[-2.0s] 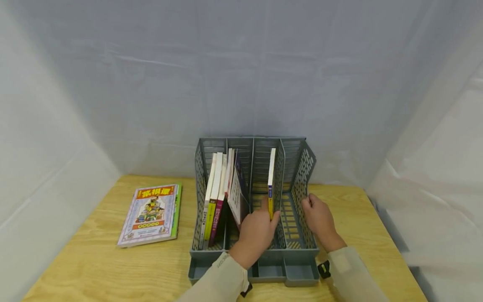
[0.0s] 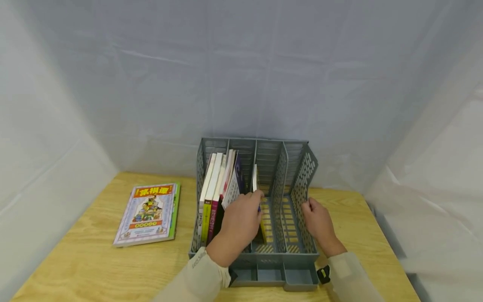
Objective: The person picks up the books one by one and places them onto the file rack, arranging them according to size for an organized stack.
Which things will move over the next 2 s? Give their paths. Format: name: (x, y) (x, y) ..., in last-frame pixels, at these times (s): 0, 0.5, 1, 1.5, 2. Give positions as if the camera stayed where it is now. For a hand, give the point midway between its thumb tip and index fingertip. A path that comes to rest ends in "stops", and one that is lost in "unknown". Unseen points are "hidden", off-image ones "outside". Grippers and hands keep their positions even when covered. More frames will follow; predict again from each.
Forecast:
left hand: (258, 202) (257, 198) (166, 176) (123, 206) (130, 218)

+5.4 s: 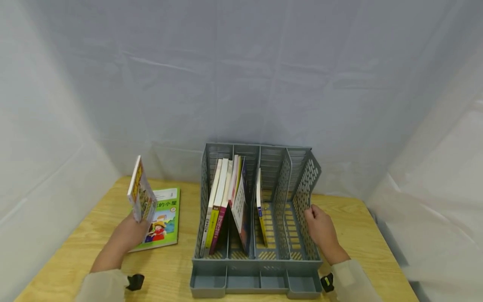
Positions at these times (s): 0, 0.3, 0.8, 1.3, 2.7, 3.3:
lavender book with red and yellow title: hidden (138, 199) (138, 198) (137, 198) (151, 204) (152, 150)

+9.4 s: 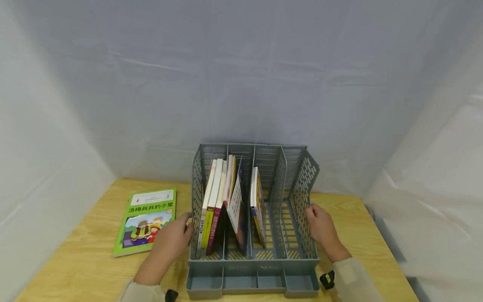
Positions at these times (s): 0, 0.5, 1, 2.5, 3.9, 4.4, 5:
green illustrated book: (147, 221) (147, 221) (147, 221) (142, 198) (145, 196) (144, 196) (144, 201)
right hand: (301, 210) (299, 210) (298, 210) (299, 211) (300, 199) (299, 201) (296, 201)

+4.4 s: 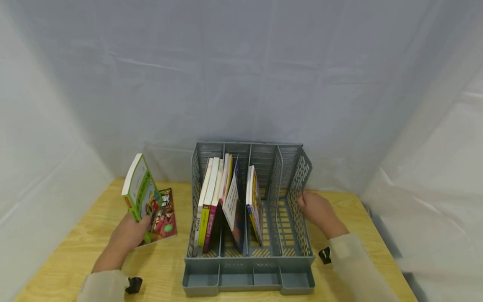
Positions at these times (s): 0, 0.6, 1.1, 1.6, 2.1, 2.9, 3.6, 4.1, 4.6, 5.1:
green illustrated book: (141, 195) (141, 199) (139, 203) (136, 190) (120, 154) (248, 187) (261, 199) (258, 200) stops
left hand: (144, 204) (143, 209) (128, 192) (105, 179) (91, 177) (226, 187) (252, 194) (252, 192) (242, 202) (181, 206)

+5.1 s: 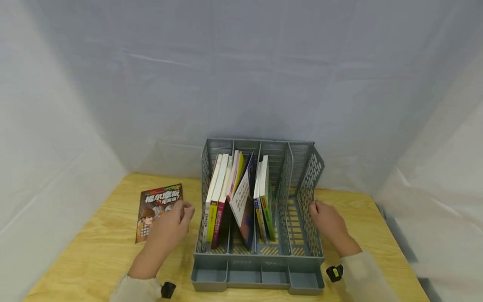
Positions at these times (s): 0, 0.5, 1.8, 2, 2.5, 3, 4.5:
dark red comic book: (157, 209) (157, 209) (162, 210) (162, 210) (163, 209) hidden (166, 197)
left hand: (190, 202) (198, 209) (148, 220) stops

